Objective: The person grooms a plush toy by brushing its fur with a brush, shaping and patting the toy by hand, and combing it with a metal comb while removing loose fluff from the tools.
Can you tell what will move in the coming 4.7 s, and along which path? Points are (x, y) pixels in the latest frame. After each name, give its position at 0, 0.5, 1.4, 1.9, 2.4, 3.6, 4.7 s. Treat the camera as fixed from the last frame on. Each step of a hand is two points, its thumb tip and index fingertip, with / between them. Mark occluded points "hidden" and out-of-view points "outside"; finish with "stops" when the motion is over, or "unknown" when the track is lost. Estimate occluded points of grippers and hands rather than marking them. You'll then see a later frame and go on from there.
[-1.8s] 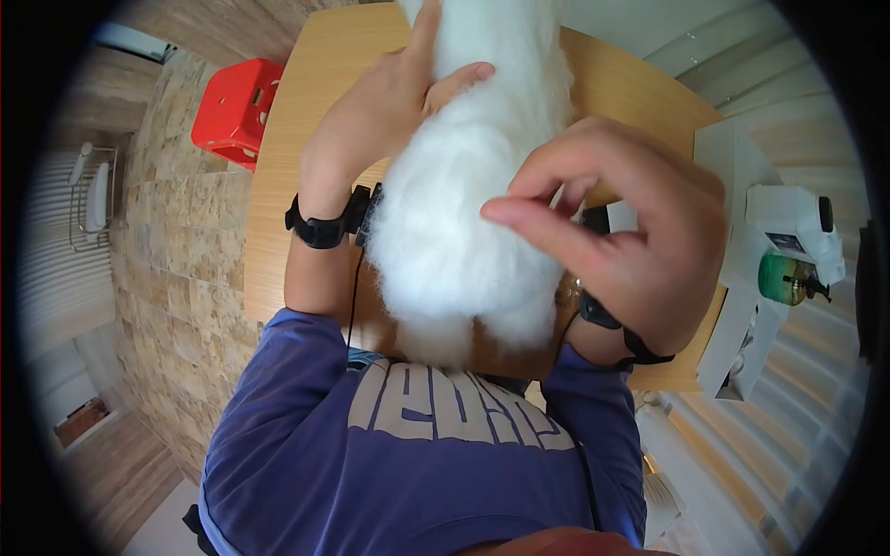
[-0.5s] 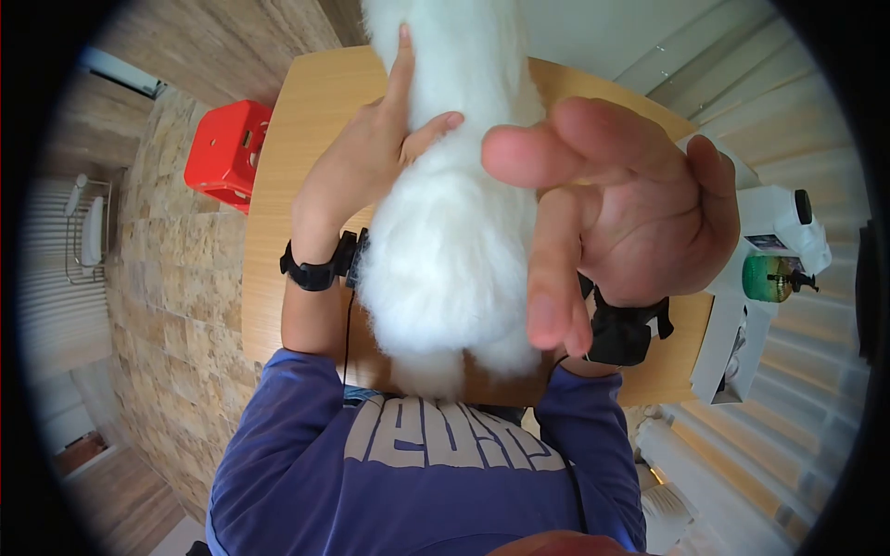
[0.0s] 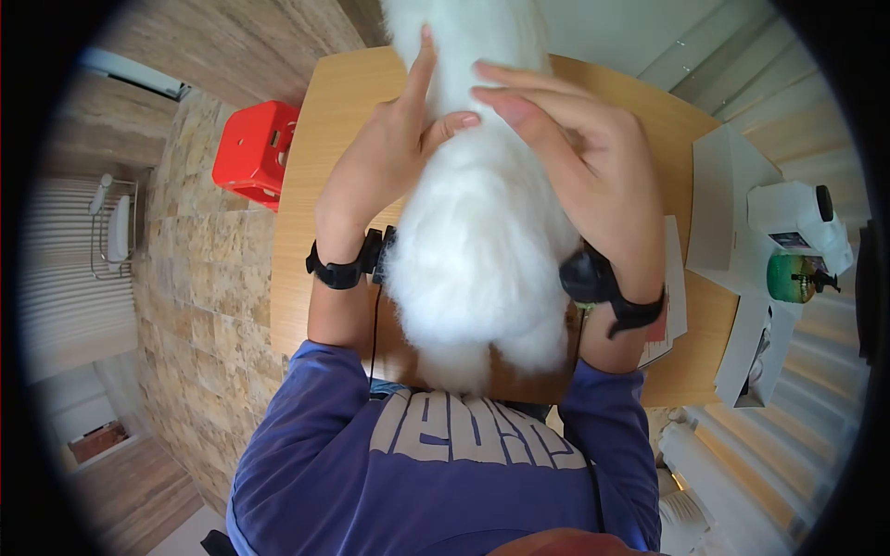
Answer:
white fluffy plush dog: (477, 181) (475, 190) (473, 206) (477, 206) (470, 202) (464, 211) (468, 229)
left hand: (461, 124)/(426, 44) (446, 218)/(446, 184) (459, 161)/(460, 126) (451, 289)/(440, 262) (453, 117)/(429, 46) (464, 96)/(441, 24) (447, 170)/(434, 169)
right hand: (528, 112)/(486, 95) (519, 156)/(513, 136) (496, 202)/(492, 152) (492, 202)/(494, 155) (495, 191)/(496, 153) (480, 176)/(489, 150) (473, 169)/(487, 149)

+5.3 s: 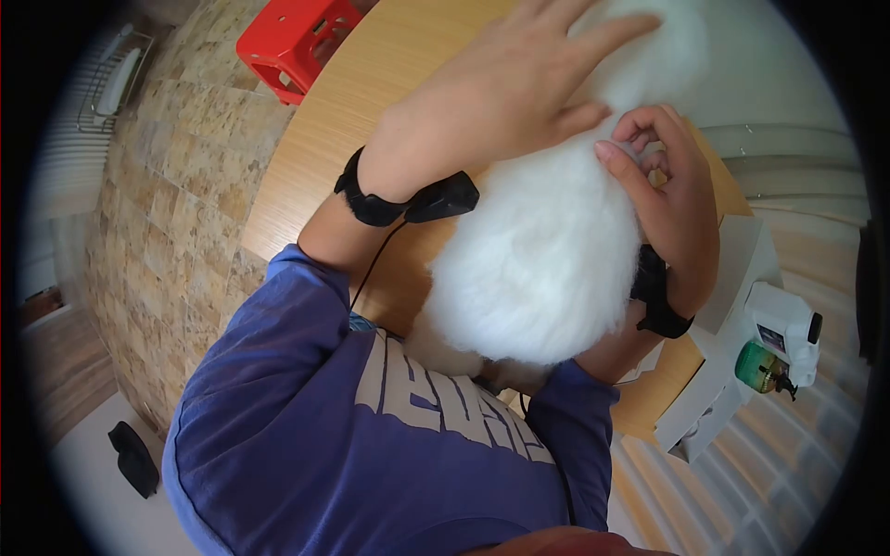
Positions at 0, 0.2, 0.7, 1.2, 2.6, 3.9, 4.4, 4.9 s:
white fluffy plush dog: (563, 188) (567, 186) (573, 183) (580, 172) (570, 251) (577, 197) (584, 222) (553, 208)
left hand: (606, 92)/(635, 40) (598, 105)/(633, 51) (550, 152)/(589, 138) outside (474, 283)/(483, 237) (513, 271)/(501, 256) (536, 335)/(517, 331) (613, 348)/(637, 332)
right hand: (600, 148)/(624, 139) (601, 148)/(626, 138) (597, 147)/(628, 142) (644, 106)/(677, 94) (638, 247)/(652, 218) (590, 279)/(642, 243) (608, 275)/(652, 239) (582, 267)/(633, 242)

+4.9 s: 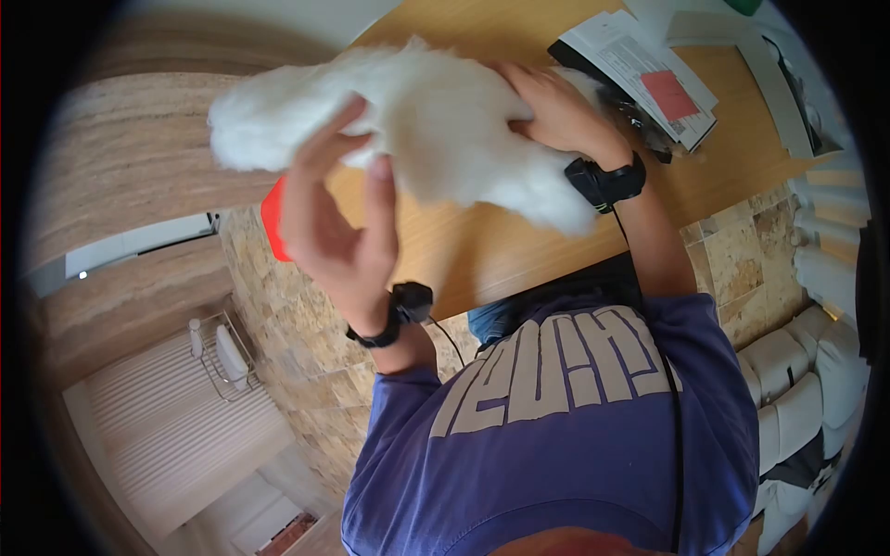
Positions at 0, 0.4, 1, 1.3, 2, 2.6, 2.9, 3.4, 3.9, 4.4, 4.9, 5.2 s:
white fluffy plush dog: (417, 128) (376, 119) (406, 128) (421, 129) (418, 137) (428, 126) (432, 136) (427, 140) (440, 132) (465, 123) (453, 119) (443, 125)
left hand: (394, 145)/(378, 126) (507, 106)/(483, 81) (564, 214)/(561, 203) (377, 165)/(375, 140) (385, 125)/(394, 100) (381, 116)/(391, 95) (384, 118)/(392, 96) (379, 121)/(389, 99) (373, 133)/(382, 104) (378, 107)/(386, 91) (374, 110)/(384, 96) (394, 97)/(395, 95)
right hand: (508, 118)/(490, 66) (517, 118)/(518, 79) (518, 128)/(520, 84) (508, 107)/(481, 59) (568, 119)/(557, 87) (512, 200)/(498, 167) (569, 209)/(557, 169) (604, 157)/(596, 135) (595, 197)/(594, 176) (770, 87)/(765, 83) unknown

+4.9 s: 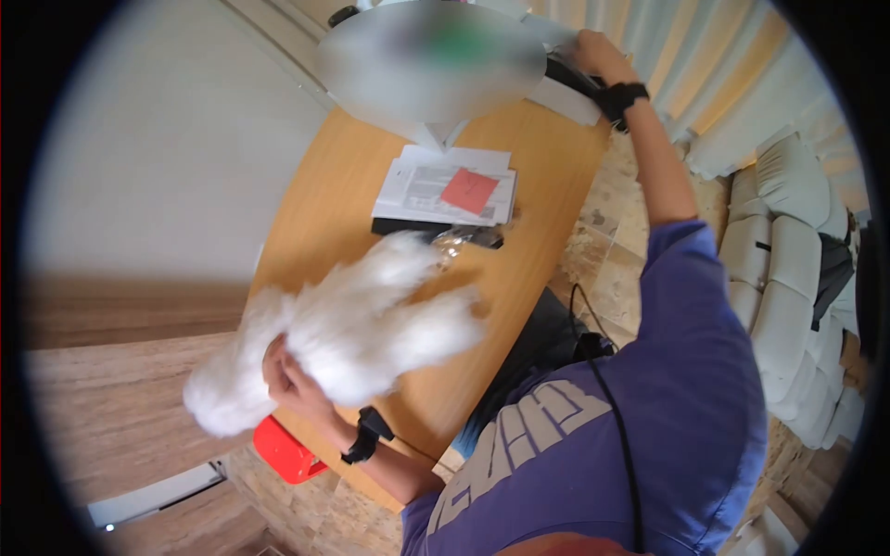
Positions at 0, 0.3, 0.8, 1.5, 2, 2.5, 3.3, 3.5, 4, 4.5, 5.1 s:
white fluffy plush dog: (334, 334) (329, 342) (315, 360) (311, 393) (314, 390) (307, 378) (314, 371) (315, 361) (319, 351) (316, 344) (312, 349)
metal comb: hidden hidden hidden (335, 277) (439, 232) (348, 297) (397, 304) (394, 345) (458, 301) (439, 310) (395, 334)
left hand: (284, 354)/(285, 341) (289, 340)/(290, 338) (285, 332)/(286, 335) (277, 350)/(279, 356) (277, 348)/(278, 352) (277, 344)/(278, 349) (278, 336)/(282, 341) (277, 331)/(285, 343) (275, 322)/(283, 335) (276, 324)/(281, 337) (266, 327)/(274, 342)
right hand: (571, 49)/(580, 47) (576, 70)/(582, 59) (576, 47)/(583, 44) (353, 304)/(367, 305) (434, 242)/(460, 246) (347, 310)/(373, 308) (383, 312)/(415, 320) (399, 362)/(425, 363) (446, 308)/(468, 316) (433, 317)/(455, 319) (391, 340)/(414, 343)

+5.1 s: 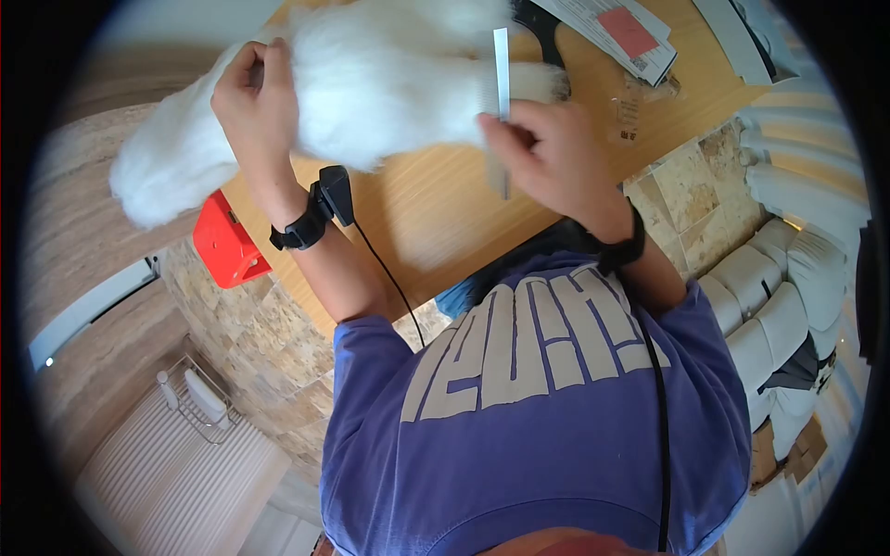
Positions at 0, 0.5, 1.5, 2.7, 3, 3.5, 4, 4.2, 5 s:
white fluffy plush dog: (334, 95) (326, 99) (344, 172) stops
metal comb: (498, 111) (578, 112) (479, 121) (592, 99) (627, 98) (607, 95) (596, 96) stops
left hand: (279, 40)/(278, 68) (272, 40)/(276, 69) (466, 100)/(449, 70) (155, 180)/(163, 108) (201, 526)/(171, 506) (117, 432)/(92, 406) (92, 275)/(78, 244) (110, 225)/(103, 205) (117, 187)/(131, 171)
right hand: (492, 116)/(514, 138) (566, 109)/(584, 131) (454, 167)/(484, 174) (574, 105)/(576, 132) (613, 92)/(613, 125) (587, 90)/(594, 126) stops

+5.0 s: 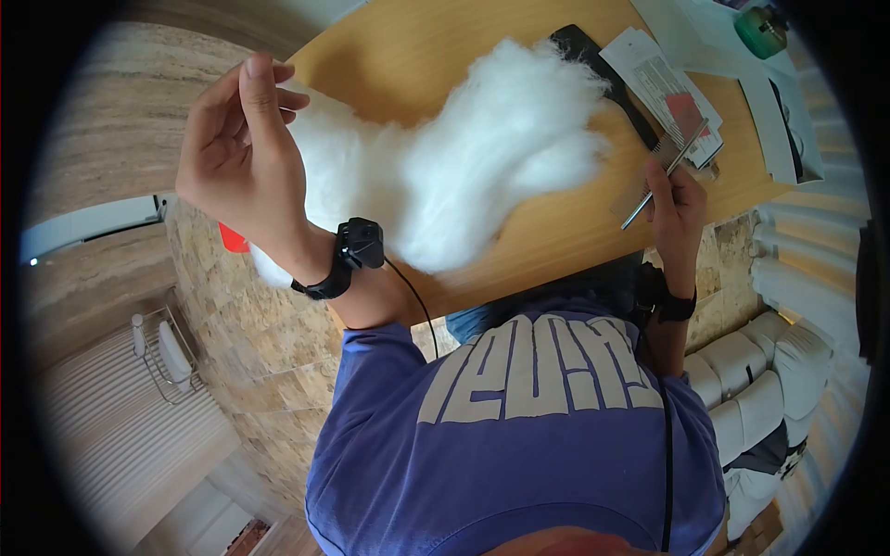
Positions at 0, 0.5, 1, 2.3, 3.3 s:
white fluffy plush dog: (417, 170) (417, 170) (401, 178) (358, 223) (358, 193)
metal comb: (661, 170) (665, 180) (544, 218) (527, 99) (530, 112)
left hand: (239, 68)/(255, 64) (392, 104)/(388, 25) (322, 262)/(271, 216) (168, 283)/(158, 213) (114, 235)/(102, 200)
right hand: (651, 160)/(647, 189) (654, 170)/(651, 199) (542, 233)/(547, 228) (538, 107)/(530, 118) (522, 105)/(556, 130)

